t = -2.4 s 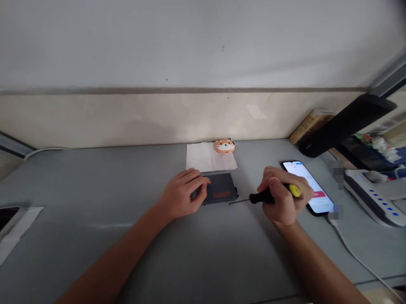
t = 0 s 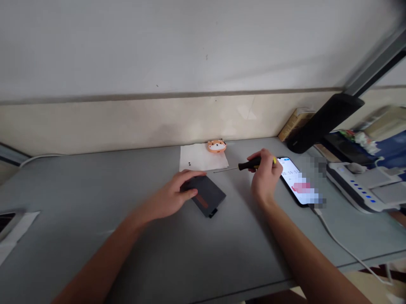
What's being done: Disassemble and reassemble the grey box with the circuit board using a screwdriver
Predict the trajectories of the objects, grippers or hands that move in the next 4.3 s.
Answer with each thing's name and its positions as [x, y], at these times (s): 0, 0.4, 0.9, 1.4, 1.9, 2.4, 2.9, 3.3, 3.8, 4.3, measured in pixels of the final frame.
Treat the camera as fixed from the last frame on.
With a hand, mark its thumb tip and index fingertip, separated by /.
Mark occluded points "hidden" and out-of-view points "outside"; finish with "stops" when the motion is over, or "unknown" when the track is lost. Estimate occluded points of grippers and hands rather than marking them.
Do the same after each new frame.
black and yellow screwdriver: [249, 165] [236, 175] [235, 184] [237, 181] [243, 171] [246, 170] [247, 169] [259, 167] [258, 182] [236, 189]
grey box with circuit board: [204, 195] [193, 199] [194, 200] [196, 200] [195, 200] [195, 200] [194, 200] [206, 203] [213, 194] [204, 191]
grey box lid with red label: [206, 194] [194, 199] [195, 199] [197, 200] [197, 200] [197, 200] [196, 200] [209, 203] [217, 193] [229, 188]
left hand: [195, 188]/[205, 177] [190, 176]/[202, 180] [194, 178]/[202, 181] [206, 194]/[207, 194] [207, 188]/[208, 193] [192, 161]/[194, 163] [189, 194]/[194, 177] [202, 212]/[204, 188] [209, 206]/[208, 180] [208, 202]/[205, 170]
right hand: [262, 150]/[248, 162] [244, 157]/[237, 172] [237, 164]/[233, 182] [240, 159]/[235, 177] [253, 151]/[244, 165] [255, 152]/[246, 165] [256, 151]/[248, 163] [268, 150]/[259, 163] [266, 163]/[260, 180] [232, 174]/[230, 192]

